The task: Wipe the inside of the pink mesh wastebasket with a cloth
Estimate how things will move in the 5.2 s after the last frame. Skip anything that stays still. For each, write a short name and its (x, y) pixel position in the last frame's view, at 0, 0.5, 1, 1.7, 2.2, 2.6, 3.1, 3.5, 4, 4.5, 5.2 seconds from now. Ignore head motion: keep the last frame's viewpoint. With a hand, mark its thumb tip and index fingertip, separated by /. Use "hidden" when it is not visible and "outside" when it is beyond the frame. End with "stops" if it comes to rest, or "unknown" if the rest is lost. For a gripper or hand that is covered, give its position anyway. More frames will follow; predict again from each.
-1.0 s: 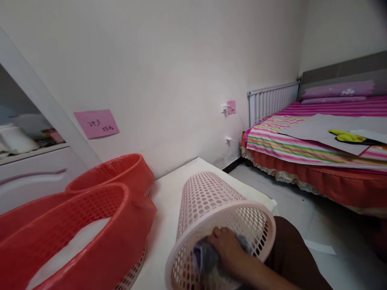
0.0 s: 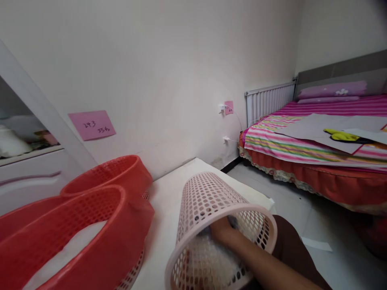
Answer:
pink mesh wastebasket: hidden hidden (226, 230) (228, 229) (232, 228) (243, 226) (241, 235) (234, 251) (237, 247) (244, 246) (242, 243)
gray cloth with purple trim: (212, 229) (209, 252) (214, 242) (220, 232) (217, 260) (222, 282) outside (224, 253) outside outside outside
right hand: (211, 236)/(202, 223) (215, 251)/(202, 239) (214, 225)/(204, 216) (227, 236)/(214, 221) (229, 254)/(209, 243) unknown

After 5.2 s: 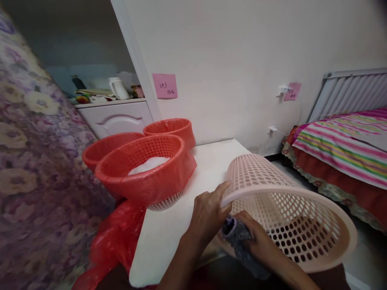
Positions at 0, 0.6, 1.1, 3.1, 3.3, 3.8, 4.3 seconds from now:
pink mesh wastebasket: (275, 208) (259, 209) (277, 221) (279, 217) (278, 217) (285, 222) (275, 222)
gray cloth with purple trim: (243, 245) (242, 242) hidden (247, 241) (237, 260) (263, 226) (259, 228)
left hand: (227, 205)/(230, 184) (212, 224)/(213, 216) (222, 226)/(229, 206) (226, 220)/(230, 202) (222, 215)/(227, 198) (227, 231)/(239, 207) (224, 236)/(221, 220)
right hand: (249, 250)/(230, 229) (247, 236)/(231, 219) unknown

